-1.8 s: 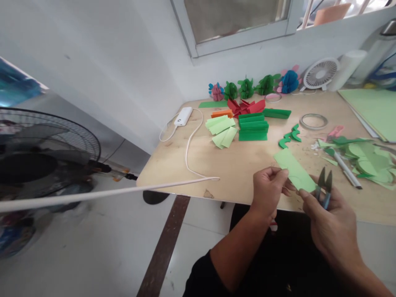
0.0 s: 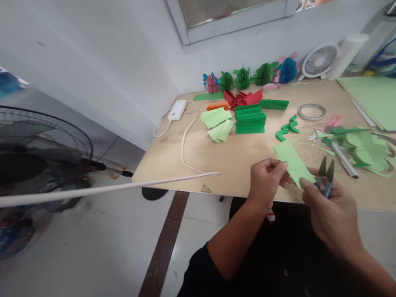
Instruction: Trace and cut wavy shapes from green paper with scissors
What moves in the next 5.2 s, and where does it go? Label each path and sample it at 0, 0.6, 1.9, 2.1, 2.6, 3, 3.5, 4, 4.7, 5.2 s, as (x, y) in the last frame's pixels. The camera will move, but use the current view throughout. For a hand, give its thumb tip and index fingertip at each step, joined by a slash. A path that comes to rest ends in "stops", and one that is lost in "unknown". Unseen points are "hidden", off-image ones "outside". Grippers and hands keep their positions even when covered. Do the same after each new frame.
light green folded paper with traced curve: (294, 164) (296, 164) (296, 163) (296, 164) (297, 165) (297, 165) (292, 165) (278, 166) (271, 174) (269, 175)
blue thread snip scissors: (324, 178) (326, 178) (327, 181) (327, 181) (326, 181) (326, 181) (318, 181) (315, 168) (315, 158) (315, 158)
left hand: (292, 161)/(289, 170) (295, 160)/(290, 170) (294, 162)/(291, 171) (294, 162)/(291, 171) (296, 159)/(290, 171) (296, 159)/(290, 172) (290, 160)/(286, 172) (275, 164)/(273, 173) (266, 172)/(264, 177) (266, 172)/(265, 177)

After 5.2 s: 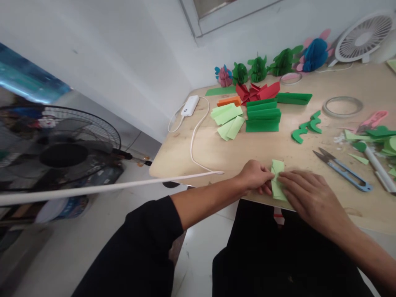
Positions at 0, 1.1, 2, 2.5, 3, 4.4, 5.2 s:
left hand: (275, 177)/(273, 183) (277, 195)/(275, 176) (276, 194)/(275, 175) (277, 195)/(274, 175) (277, 195)/(274, 174) (266, 187)/(272, 175) (268, 187)/(272, 176)

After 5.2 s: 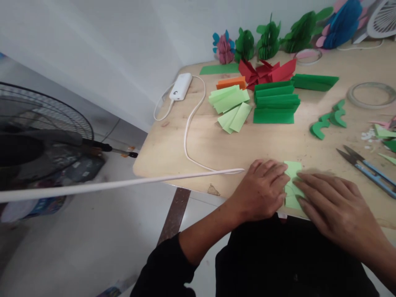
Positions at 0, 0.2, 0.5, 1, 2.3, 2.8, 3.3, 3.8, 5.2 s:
left hand: (286, 194)/(288, 179) (289, 197)/(288, 179) (290, 200)/(288, 179) (290, 200)/(287, 179) (290, 200)/(287, 179) (290, 199)/(287, 178) (284, 188)/(286, 177) (288, 198)/(284, 179) (291, 201)/(286, 180)

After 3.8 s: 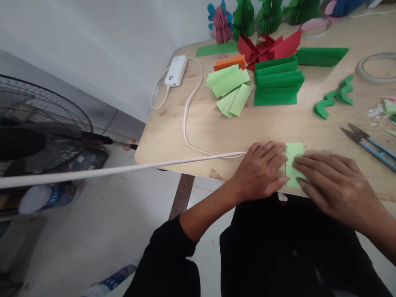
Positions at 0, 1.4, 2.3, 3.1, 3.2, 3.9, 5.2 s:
white pen: hidden outside outside outside hidden hidden (335, 145)

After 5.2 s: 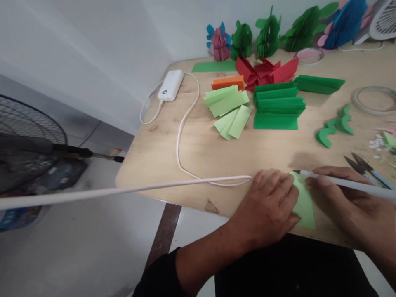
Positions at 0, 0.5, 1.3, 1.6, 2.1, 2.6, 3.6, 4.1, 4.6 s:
white pen: (346, 183) (350, 209) (345, 183) (345, 183) (346, 184) (347, 188) (358, 200) (362, 207) (368, 216)
right hand: (316, 180)/(315, 177) (311, 193)/(302, 178) (304, 177)/(305, 176) (303, 177)/(305, 176) (302, 178)/(303, 177) (305, 181)/(304, 178) (313, 190)/(311, 186) (316, 196)/(316, 192) (319, 201)/(319, 196)

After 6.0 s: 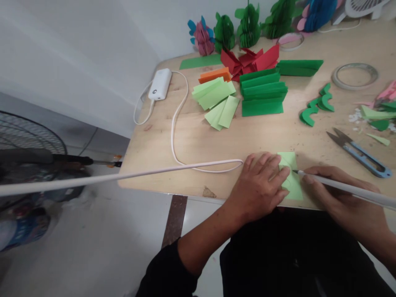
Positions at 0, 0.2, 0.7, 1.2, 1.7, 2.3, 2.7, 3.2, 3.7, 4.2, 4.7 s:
white pen: (346, 187) (347, 188) (348, 191) (350, 187) (354, 185) (353, 187) (352, 184) (351, 185) (353, 182) (358, 183) (353, 182)

